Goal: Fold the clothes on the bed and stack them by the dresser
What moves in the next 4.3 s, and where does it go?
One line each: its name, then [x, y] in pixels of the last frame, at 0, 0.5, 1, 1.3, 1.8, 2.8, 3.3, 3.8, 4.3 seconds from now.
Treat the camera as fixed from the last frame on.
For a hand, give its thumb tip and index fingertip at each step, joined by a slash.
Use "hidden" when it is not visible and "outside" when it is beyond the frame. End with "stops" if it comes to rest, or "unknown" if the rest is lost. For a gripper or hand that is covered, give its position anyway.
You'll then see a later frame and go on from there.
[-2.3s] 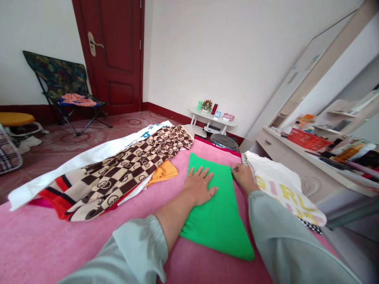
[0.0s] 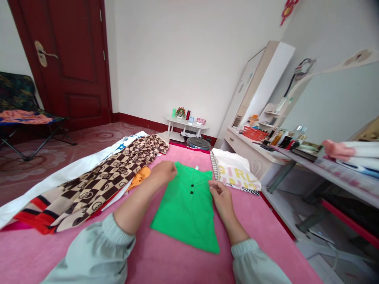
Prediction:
green buttoned shirt: [189, 205] [189, 196] [189, 195] [191, 194] [190, 194] [188, 194] [186, 204] [190, 202] [187, 209]
left hand: [174, 174]/[175, 176] [166, 173]/[168, 171] [177, 163]/[174, 165] [178, 161]/[176, 160] [181, 159]/[177, 158] [180, 159]/[177, 154] [180, 163]/[178, 158] unknown
right hand: [210, 186]/[208, 182] [164, 223]/[162, 202] [166, 220]/[164, 200] [166, 220]/[165, 199] [166, 220]/[165, 200] [167, 219]/[165, 200] [206, 181]/[205, 177] [212, 180]/[212, 173] [197, 187]/[202, 178]

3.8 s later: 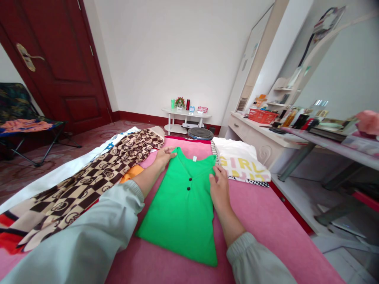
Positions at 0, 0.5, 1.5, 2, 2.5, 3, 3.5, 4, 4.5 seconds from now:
green buttoned shirt: [185, 202] [183, 209] [186, 200] [185, 195] [185, 196] [186, 197] [184, 200] [191, 204] [202, 213]
right hand: [210, 175]/[210, 166] [194, 184]/[199, 173] [205, 202]/[208, 186] [165, 238]/[165, 220] [160, 242]/[157, 238] [160, 243]/[157, 238] [196, 202]/[196, 197] [203, 200]/[204, 187] [204, 199]/[201, 188]

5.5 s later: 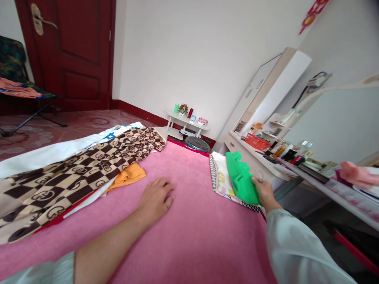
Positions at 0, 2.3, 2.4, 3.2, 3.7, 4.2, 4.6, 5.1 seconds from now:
green buttoned shirt: [242, 178] hidden [241, 179] [263, 207] stops
brown checkered shirt with red trim: [80, 174] [80, 174] [80, 174] [80, 174] [80, 174] [73, 174] [146, 211] [169, 228]
left hand: [174, 196]/[176, 190] [172, 197]/[176, 193] [172, 196]/[175, 192] [169, 197]/[174, 193] [138, 166]/[140, 159] [111, 161]/[111, 160] [211, 282]/[210, 273] [167, 201]/[163, 187]

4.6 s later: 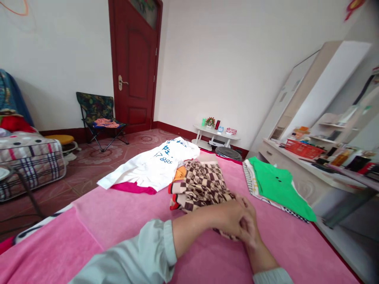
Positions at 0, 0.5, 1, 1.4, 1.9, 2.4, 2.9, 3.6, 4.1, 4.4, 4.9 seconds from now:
brown checkered shirt with red trim: [203, 189] [215, 209] [217, 210] [217, 216] [214, 216] [202, 209] [204, 205] [221, 196] [212, 193] [210, 196] [213, 189]
left hand: [252, 238]/[251, 235] [211, 192]/[206, 183] [208, 198]/[211, 200] [222, 195]/[221, 194] [207, 185]/[207, 183] [181, 160]/[183, 159] [187, 158]/[187, 157] [199, 152]/[194, 140] [207, 192]/[200, 192] [204, 209]/[199, 204] unknown
right hand: [235, 196]/[232, 195] [248, 199]/[246, 197] [244, 197]/[249, 193] [242, 197]/[247, 192] [242, 195]/[241, 186] [232, 193]/[231, 187] unknown

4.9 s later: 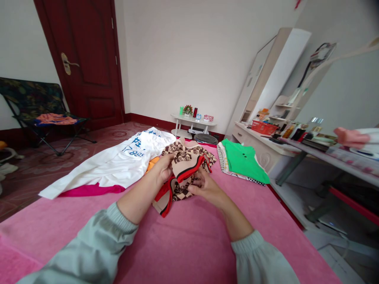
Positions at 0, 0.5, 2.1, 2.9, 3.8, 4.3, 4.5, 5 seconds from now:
brown checkered shirt with red trim: [184, 174] [184, 174] [187, 169] [194, 163] [187, 204] [180, 198] [179, 196] [183, 185]
right hand: [188, 186]/[193, 166] [191, 178]/[190, 179] [168, 210]/[166, 206] [281, 162]/[288, 159] [208, 184]/[206, 178] [215, 181]/[214, 177] [216, 181]/[216, 177] [216, 176]/[215, 172]

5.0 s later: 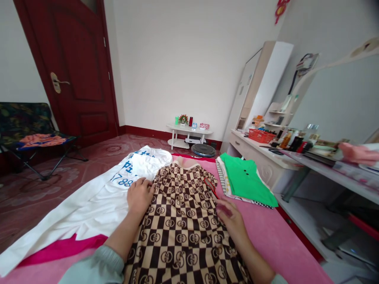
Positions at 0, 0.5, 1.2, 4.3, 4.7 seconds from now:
right hand: [218, 208]/[216, 200] [235, 186]/[236, 191] unknown

